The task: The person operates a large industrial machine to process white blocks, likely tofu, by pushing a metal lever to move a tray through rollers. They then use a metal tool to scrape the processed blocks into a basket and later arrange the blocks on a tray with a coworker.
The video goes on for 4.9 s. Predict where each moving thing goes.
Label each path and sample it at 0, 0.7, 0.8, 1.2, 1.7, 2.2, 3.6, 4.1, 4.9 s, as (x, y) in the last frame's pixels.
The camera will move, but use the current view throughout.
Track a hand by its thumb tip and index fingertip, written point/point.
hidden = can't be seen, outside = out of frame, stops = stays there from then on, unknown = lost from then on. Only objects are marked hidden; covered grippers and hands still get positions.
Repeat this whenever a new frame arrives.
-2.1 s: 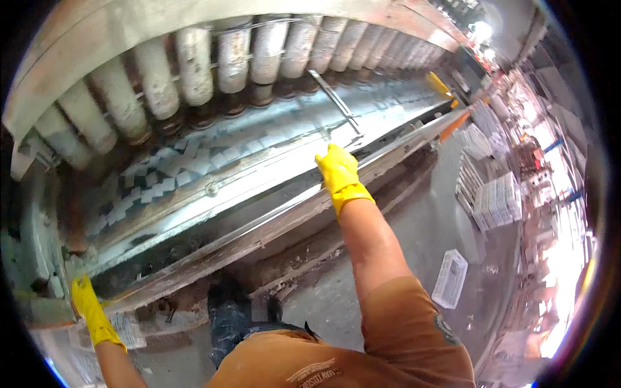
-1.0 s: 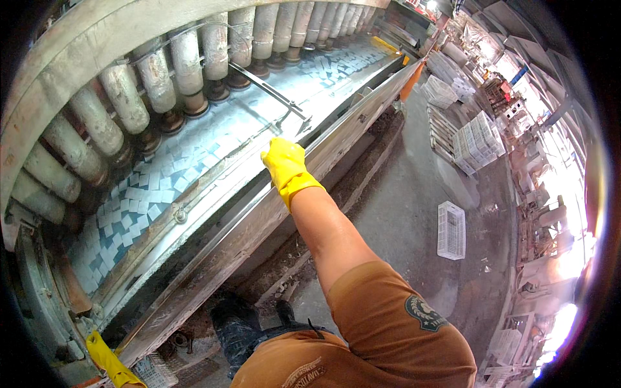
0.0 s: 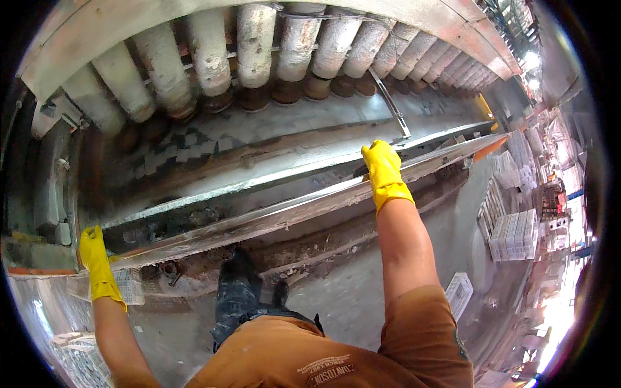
left hand: (95, 226)/(90, 229) (91, 209)/(84, 213) (88, 204)/(81, 209) (80, 187)/(73, 192) (71, 181)/(65, 186) (76, 203)/(70, 207) (98, 233)/(90, 234) (105, 245)/(99, 247) (100, 239)/(97, 243)
right hand: (365, 149)/(373, 150) (364, 132)/(375, 134) (361, 128)/(373, 131) (354, 117)/(363, 120) (341, 111)/(353, 118) (351, 126)/(362, 131) (370, 159)/(382, 155) (370, 169)/(383, 164) (373, 159)/(384, 157)

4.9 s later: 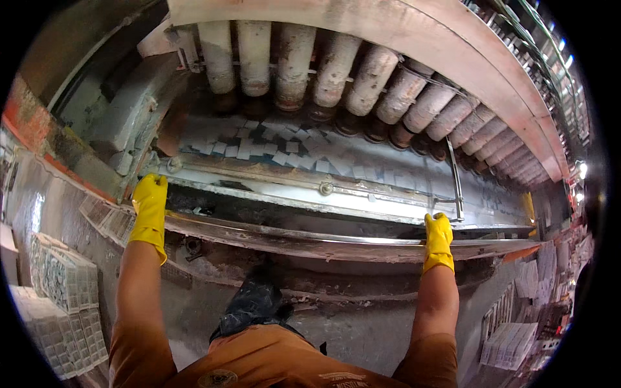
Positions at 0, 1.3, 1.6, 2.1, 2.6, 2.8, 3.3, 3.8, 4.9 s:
left hand: (162, 177)/(155, 179) (167, 147)/(157, 148) (172, 134)/(162, 136) (175, 122)/(165, 124) (169, 128)/(158, 131) (167, 132)/(156, 135) (163, 147)/(154, 148) (157, 160)/(147, 161) (155, 181)/(146, 181)
right hand: (427, 215)/(435, 218) (427, 192)/(436, 194) (428, 184)/(437, 187) (425, 174)/(434, 178) (423, 179)/(431, 184) (424, 183)/(433, 188) (425, 191)/(431, 195) (422, 202)/(431, 203) (423, 218)/(443, 214)

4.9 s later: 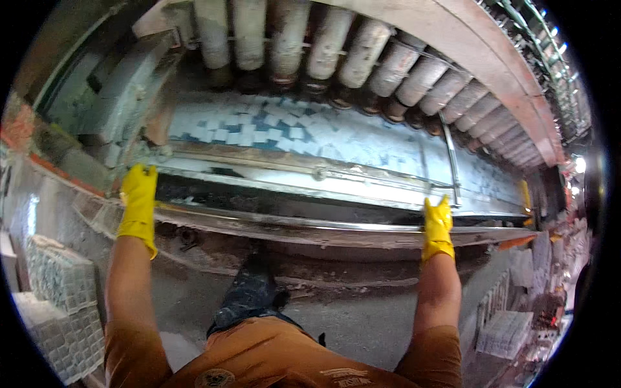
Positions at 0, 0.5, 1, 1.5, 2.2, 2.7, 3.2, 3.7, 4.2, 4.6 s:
left hand: (150, 167)/(141, 168) (150, 166)/(143, 169) (146, 162)/(140, 165) (146, 160)/(140, 162) (140, 145)/(130, 145) (151, 130)/(141, 130) (152, 136)/(143, 137) (144, 155)/(136, 157) (140, 169)/(132, 170) (145, 178)/(136, 179)
right hand: (426, 200)/(446, 196) (426, 199)/(443, 197) (425, 198)/(436, 201) (426, 200)/(436, 204) (424, 186)/(439, 187) (420, 168)/(435, 171) (422, 175)/(438, 176) (427, 192)/(441, 194) (426, 201)/(440, 201) (430, 211)/(443, 211)

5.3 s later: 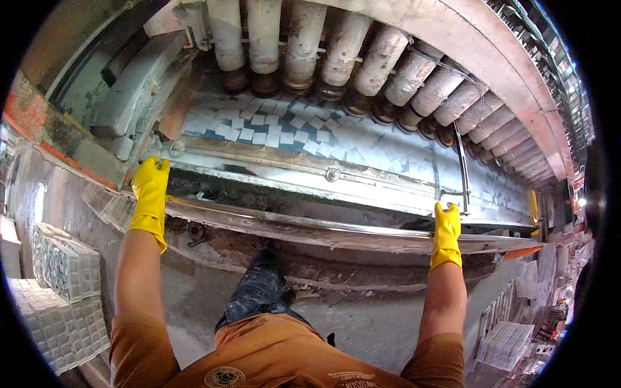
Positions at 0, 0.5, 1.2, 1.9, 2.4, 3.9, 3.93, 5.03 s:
left hand: (165, 161)/(156, 162) (164, 164)/(156, 164) (153, 154)/(147, 155) (266, 192)/(262, 175) (287, 189)/(276, 165) (173, 207)/(168, 180) (172, 208)/(167, 182) (192, 235)/(201, 218)
right hand: (437, 203)/(449, 205) (438, 206)/(451, 208) (432, 196)/(440, 201) (434, 196)/(442, 200) (432, 191)/(441, 190) (361, 238)/(368, 210) (360, 240)/(368, 211) (328, 256)/(345, 225)

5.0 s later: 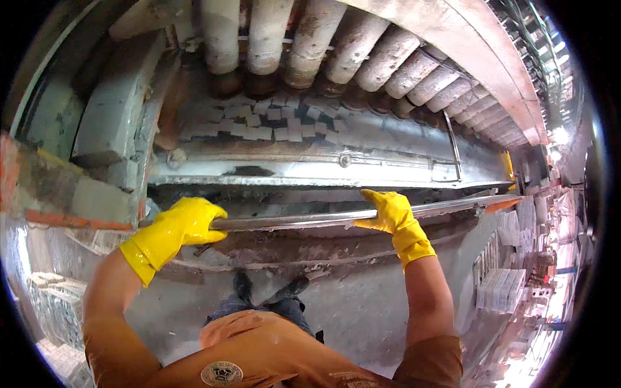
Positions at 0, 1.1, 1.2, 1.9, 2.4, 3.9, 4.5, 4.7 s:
left hand: (224, 236)/(226, 216) (340, 222)/(348, 201) (341, 221)/(350, 198) (329, 206)/(333, 174) (345, 194)/(358, 173) (463, 191)/(473, 176) (488, 194)/(495, 183) (499, 198)/(505, 188)
right hand: (358, 223)/(366, 191) (347, 220)/(361, 185) (349, 220)/(364, 186) outside (358, 365)/(356, 363) (457, 321)/(454, 322) (457, 312)/(453, 314) (468, 305)/(464, 307)

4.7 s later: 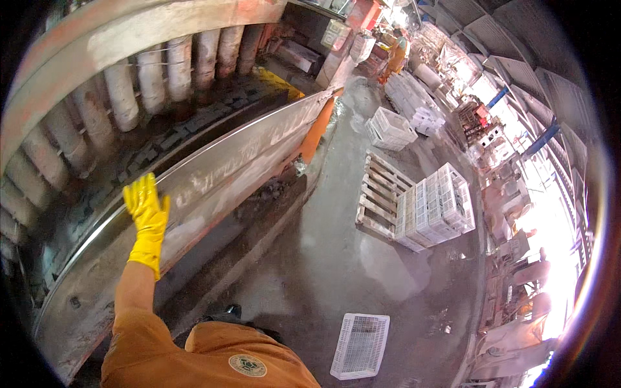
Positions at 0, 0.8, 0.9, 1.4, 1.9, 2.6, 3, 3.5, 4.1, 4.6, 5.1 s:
left hand: (163, 197)/(149, 175) (222, 150)/(213, 130) (212, 153)/(202, 135) (196, 169)/(186, 155) (319, 172)/(308, 171) (316, 73)/(308, 66) (274, 76)/(263, 77) (281, 72)/(271, 71) (283, 74)/(272, 73) (287, 71)/(275, 73) (288, 69)/(276, 71)
right hand: (317, 345)/(317, 344) (381, 259)/(380, 256) (379, 229)/(377, 230) (376, 216)/(376, 220) (391, 176)/(389, 179) (395, 170)/(394, 174) (376, 115)/(375, 118) (317, 77)/(310, 72) (323, 73)/(316, 70) (271, 19)/(265, 20) (264, 10)/(258, 15)

